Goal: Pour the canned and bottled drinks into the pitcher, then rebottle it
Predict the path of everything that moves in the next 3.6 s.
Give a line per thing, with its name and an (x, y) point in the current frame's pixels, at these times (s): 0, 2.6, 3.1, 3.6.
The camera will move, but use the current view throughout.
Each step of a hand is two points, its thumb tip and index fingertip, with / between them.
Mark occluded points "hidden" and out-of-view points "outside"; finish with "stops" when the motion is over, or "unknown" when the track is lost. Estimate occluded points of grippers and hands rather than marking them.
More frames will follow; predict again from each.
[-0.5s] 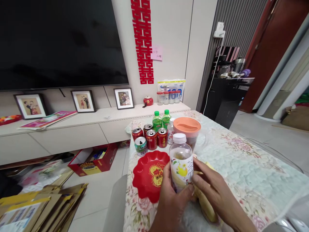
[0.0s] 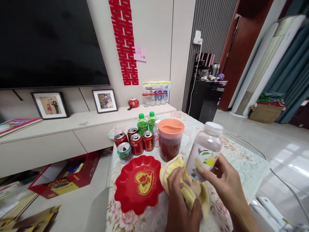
clear bottle with lemon label: (204, 153) (194, 122) stops
yellow cloth: (186, 187) hidden hidden (175, 176)
small clear bottle with pink label: (156, 135) (156, 135) (157, 130) (149, 106)
white bottle cap: (157, 122) hidden hidden (160, 95)
right hand: (197, 165)/(200, 155) (153, 121)/(158, 120) (156, 121)/(159, 118) (157, 100)/(164, 98)

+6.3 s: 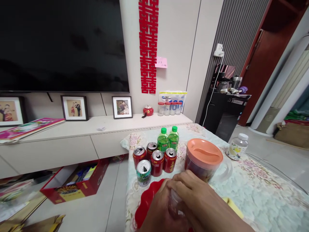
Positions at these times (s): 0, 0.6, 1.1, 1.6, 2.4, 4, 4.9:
small clear bottle with pink label: (177, 205) (174, 205) (174, 206) (174, 204) (165, 196) (168, 197) (167, 198)
white bottle cap: hidden (175, 190) (194, 185) (234, 192) hidden hidden hidden
plastic pitcher with orange lid: (203, 161) (203, 161) (203, 161) (203, 161) (200, 166) (236, 192) (213, 201)
left hand: (186, 206)/(185, 194) (183, 210)/(181, 190) (186, 214)/(180, 190) (186, 216)/(179, 189) (176, 203)/(170, 180) (174, 202)/(170, 178) (177, 212)/(169, 179)
right hand: (188, 204)/(172, 204) (182, 201)/(175, 198) (199, 195)/(188, 174) (230, 190)/(228, 184) (230, 167)/(223, 166) (278, 180)/(292, 203) (248, 188)/(244, 191)

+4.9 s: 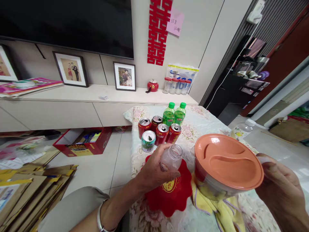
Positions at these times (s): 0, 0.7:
plastic pitcher with orange lid: (225, 169) (213, 175)
left hand: (181, 174)/(173, 148) (186, 185)/(178, 153)

